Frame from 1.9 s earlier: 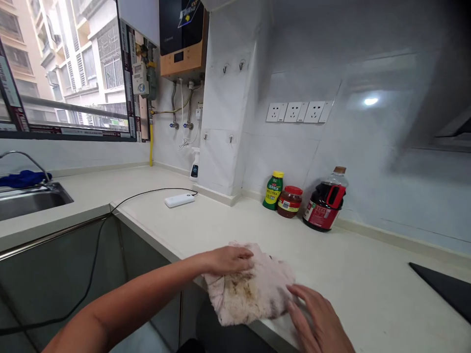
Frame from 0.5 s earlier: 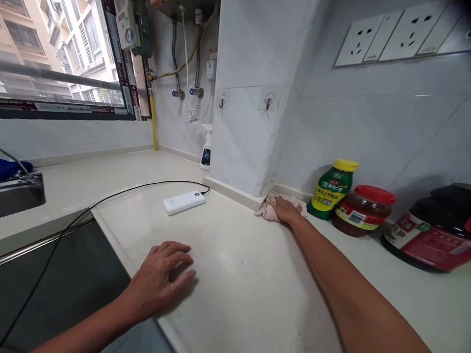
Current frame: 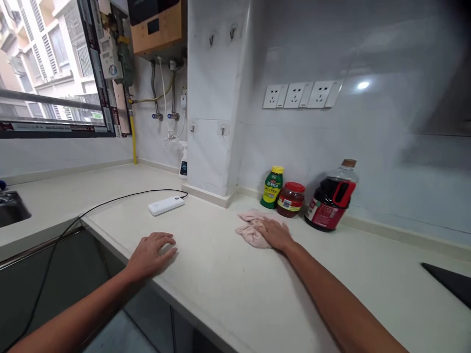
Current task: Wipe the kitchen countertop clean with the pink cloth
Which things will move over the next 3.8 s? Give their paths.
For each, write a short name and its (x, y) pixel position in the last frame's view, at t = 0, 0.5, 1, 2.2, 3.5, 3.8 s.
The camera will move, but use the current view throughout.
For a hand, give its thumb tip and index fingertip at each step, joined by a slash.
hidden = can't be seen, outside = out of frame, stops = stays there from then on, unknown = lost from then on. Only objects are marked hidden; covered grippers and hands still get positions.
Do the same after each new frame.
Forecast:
pink cloth: (255, 228) (349, 271) (196, 281) (267, 271) outside (200, 286)
left hand: (175, 249)/(175, 247) (179, 247)/(178, 245) (178, 248)/(184, 243) (185, 246)/(186, 234) (186, 249)/(184, 239) (183, 248)/(183, 239)
right hand: (258, 228)/(256, 223) (323, 256)/(327, 254) (193, 298)/(187, 271) (251, 273)/(259, 247) outside (179, 303)/(179, 294)

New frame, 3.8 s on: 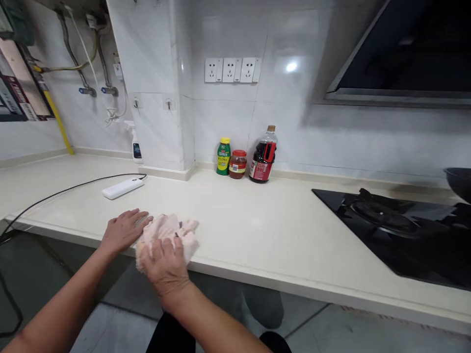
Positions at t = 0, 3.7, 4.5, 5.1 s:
pink cloth: (166, 239) (398, 301) (149, 248) (240, 272)
right hand: (150, 256)/(149, 249) (387, 307)/(402, 280) (132, 250)/(135, 241) (251, 278)/(241, 253)

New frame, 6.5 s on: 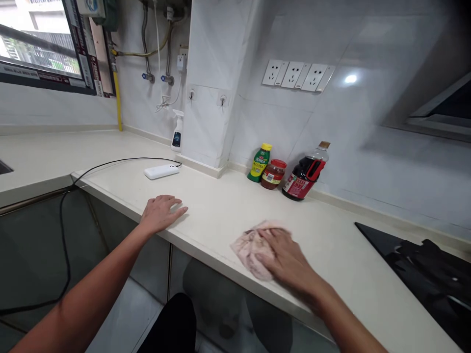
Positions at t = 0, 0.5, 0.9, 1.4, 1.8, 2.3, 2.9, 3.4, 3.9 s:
pink cloth: (258, 249) (228, 257) (291, 261) (288, 291) outside outside (267, 331) (310, 346) (266, 262)
left hand: (186, 209)/(181, 204) (184, 210)/(180, 205) (187, 212)/(184, 207) (281, 292)/(276, 285) (284, 344)/(294, 348) (278, 325)/(294, 335) (230, 293)/(230, 293) (243, 254)/(244, 269) (267, 207)/(264, 206)
right hand: (256, 255)/(257, 232) (241, 257)/(237, 246) (307, 251)/(300, 256) (298, 279)/(282, 279) (295, 348)/(280, 325) outside outside (378, 314)/(366, 325) (294, 257)/(290, 251)

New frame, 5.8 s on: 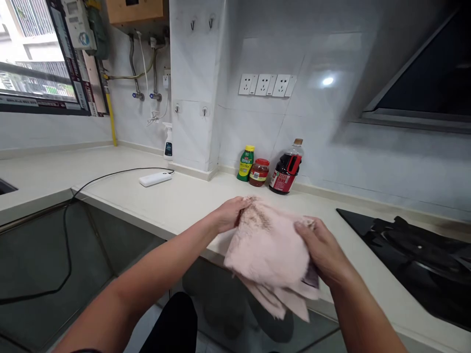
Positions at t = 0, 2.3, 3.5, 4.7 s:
pink cloth: (270, 253) (319, 208) (345, 239) (368, 296)
left hand: (250, 203)/(250, 207) (189, 218)/(188, 216) (188, 210)/(186, 211) (189, 212)/(187, 212)
right hand: (296, 226)/(296, 222) (296, 200)/(299, 199) (317, 232)/(319, 229) (326, 283)/(332, 275)

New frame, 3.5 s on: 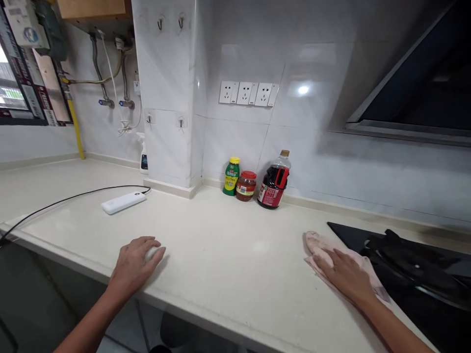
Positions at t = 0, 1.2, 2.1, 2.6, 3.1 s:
pink cloth: (344, 267) outside (261, 326) (265, 323) (268, 321)
right hand: (314, 259)/(315, 252) (337, 342)/(340, 324) outside/(249, 328) unknown

